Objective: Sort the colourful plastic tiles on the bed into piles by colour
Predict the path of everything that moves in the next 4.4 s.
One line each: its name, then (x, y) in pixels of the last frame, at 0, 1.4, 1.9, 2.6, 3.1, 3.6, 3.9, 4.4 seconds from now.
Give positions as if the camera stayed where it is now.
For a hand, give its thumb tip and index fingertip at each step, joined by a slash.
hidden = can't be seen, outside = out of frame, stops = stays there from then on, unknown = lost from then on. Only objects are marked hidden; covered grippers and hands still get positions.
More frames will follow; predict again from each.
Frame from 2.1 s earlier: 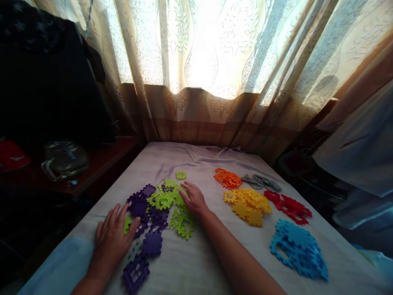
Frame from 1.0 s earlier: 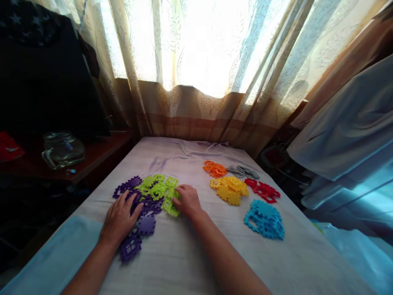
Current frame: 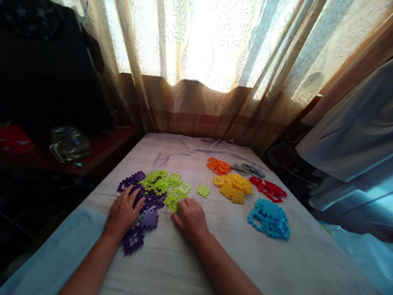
lime lattice tile: (182, 189) (185, 189) (202, 189) (206, 189) hidden hidden hidden hidden
small lime tile: hidden hidden hidden (186, 183) (202, 180) (200, 179) hidden hidden
lime square frame tile: (174, 179) (174, 179) (174, 179) (174, 179) (174, 179) (175, 179) (186, 180) (190, 180)
right hand: (175, 214)/(177, 209) (187, 193)/(187, 185) (207, 179)/(205, 177) (186, 184)/(185, 183) (201, 179)/(199, 179) (177, 183)/(177, 184) (191, 176)/(190, 176) (182, 195)/(183, 192)

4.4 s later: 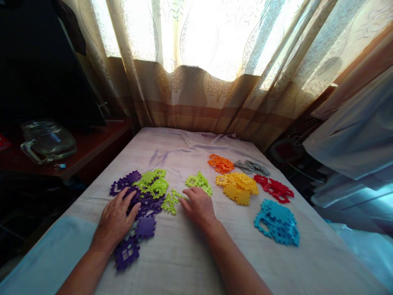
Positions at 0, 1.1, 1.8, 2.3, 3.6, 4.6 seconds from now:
lime triangle tile: (177, 197) (196, 187) hidden hidden hidden hidden
lime triangle tile: (169, 206) (169, 206) (169, 204) (200, 191) hidden hidden
right hand: (183, 198)/(183, 194) (195, 191)/(193, 188) (172, 213)/(175, 209) (200, 196)/(202, 191) (198, 171)/(199, 166) (196, 178)/(199, 172)

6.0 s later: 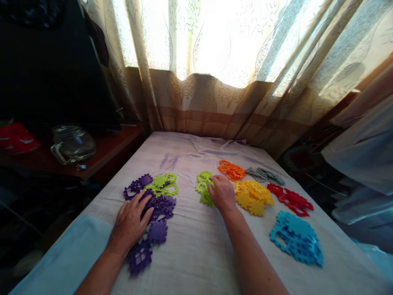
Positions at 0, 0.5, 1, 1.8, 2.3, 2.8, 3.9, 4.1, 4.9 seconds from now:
solid lime tile: (159, 181) (157, 183) (162, 181) (205, 176) (205, 179) hidden hidden hidden hidden
lime open frame tile: (171, 190) (171, 190) (171, 190) (171, 190) (171, 190) (172, 189) (195, 176) (195, 176) hidden
lime openwork tile: hidden hidden hidden hidden hidden (158, 191) (160, 191) (161, 190) (210, 201)
left hand: (150, 208)/(150, 197) (145, 208)/(145, 197) (147, 208)/(147, 197) (146, 206)/(145, 196) (147, 207)/(146, 196) (146, 207)/(146, 196) (146, 207)/(146, 196) (146, 207)/(146, 196) (134, 199)/(134, 188)
right hand: (209, 183)/(207, 180) (159, 189)/(161, 183) (164, 184)/(167, 180) (191, 181)/(189, 178) (171, 182)/(174, 174) (183, 186)/(177, 179) (170, 192)/(165, 188) (168, 193)/(166, 191) (214, 206)/(209, 205)

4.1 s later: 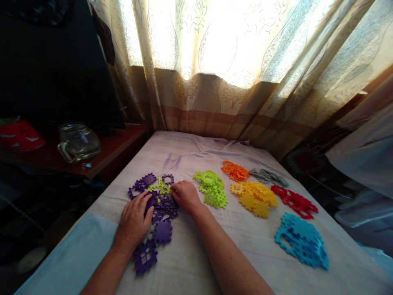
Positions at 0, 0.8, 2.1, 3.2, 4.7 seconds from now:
lime openwork tile: (165, 189) (215, 202) hidden hidden hidden
left hand: (150, 206)/(151, 195) (138, 198)/(138, 188) (145, 203)/(155, 196) (156, 187)/(160, 180) (136, 211)/(137, 202)
right hand: (172, 193)/(170, 191) (219, 207)/(214, 206) (218, 220)/(211, 220) (218, 217)/(213, 217) (218, 216)/(212, 217)

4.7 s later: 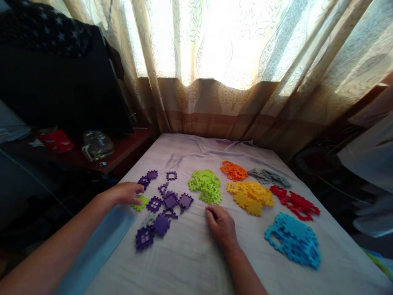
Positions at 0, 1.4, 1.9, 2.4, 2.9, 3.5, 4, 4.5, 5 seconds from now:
solid lime square tile: (141, 202) (194, 187) (194, 187) (194, 187) (194, 187) hidden hidden hidden hidden
solid purple square tile: (185, 201) (185, 201) (184, 200) (229, 218) (231, 221) (231, 221) (231, 221) hidden hidden
purple triangle tile: hidden hidden hidden (185, 204) (182, 206) (234, 224) (236, 227) hidden hidden
solid purple square tile: (170, 200) (170, 200) (170, 200) (170, 200) (170, 200) (170, 200) (166, 199) (219, 214) (235, 223)
left hand: (140, 202)/(142, 195) (170, 225)/(173, 199) (159, 217)/(163, 202) (160, 218)/(163, 203) (159, 216)/(162, 202) (161, 219)/(163, 203) (161, 218)/(160, 199) (158, 210)/(158, 195) (159, 176)/(159, 173)
right hand: (209, 211)/(205, 211) (209, 212)/(203, 209) (186, 208)/(187, 202) (231, 228)/(232, 219) (185, 211)/(183, 206) (230, 223)/(230, 219) (164, 203)/(171, 193) (216, 218)/(216, 205) (234, 226)/(235, 216)

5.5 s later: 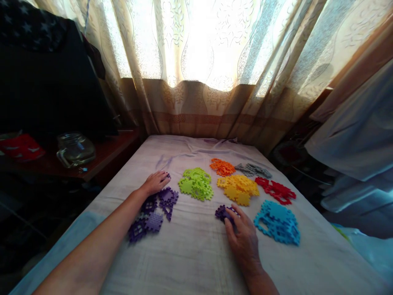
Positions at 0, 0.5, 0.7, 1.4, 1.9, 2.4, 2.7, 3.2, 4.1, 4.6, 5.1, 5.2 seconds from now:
purple triangle frame tile: (168, 211) (168, 211) (175, 231) (220, 209) (218, 212) hidden hidden hidden hidden hidden hidden hidden
solid purple square tile: (154, 222) (154, 222) (154, 222) (154, 222) (157, 238) (199, 215) (211, 219) (212, 217) hidden hidden hidden hidden
purple window tile: (138, 229) (138, 229) (138, 229) (138, 229) (138, 229) (138, 229) (138, 229) (146, 248) (216, 223) (216, 223) (216, 223) hidden
grey lattice square tile: hidden hidden hidden (143, 234) (143, 234) (143, 234) (143, 234) (143, 234) (153, 239) (157, 239) (163, 240) (177, 224)
purple square frame tile: (165, 177) (168, 197) (168, 197) (168, 197) (168, 197) (168, 197) (168, 197) (168, 197) hidden hidden hidden hidden
left hand: (169, 179)/(169, 175) (154, 202)/(158, 195) (150, 216)/(152, 205) (134, 207)/(144, 201) (128, 206)/(143, 201) (129, 208)/(144, 202) (128, 206)/(143, 202) (129, 206)/(144, 202) (138, 211)/(151, 202) (139, 211)/(153, 201) (135, 210)/(147, 202) (132, 209)/(144, 202)
right hand: (227, 219)/(225, 209) (196, 234)/(193, 225) (176, 239)/(178, 225) (227, 213)/(226, 206) (162, 250)/(160, 227) (201, 225)/(202, 215) (204, 225)/(204, 216) (149, 263)/(149, 245) (162, 250)/(163, 232) (158, 248)/(162, 232) (169, 244)/(170, 233) (183, 227)/(183, 216)

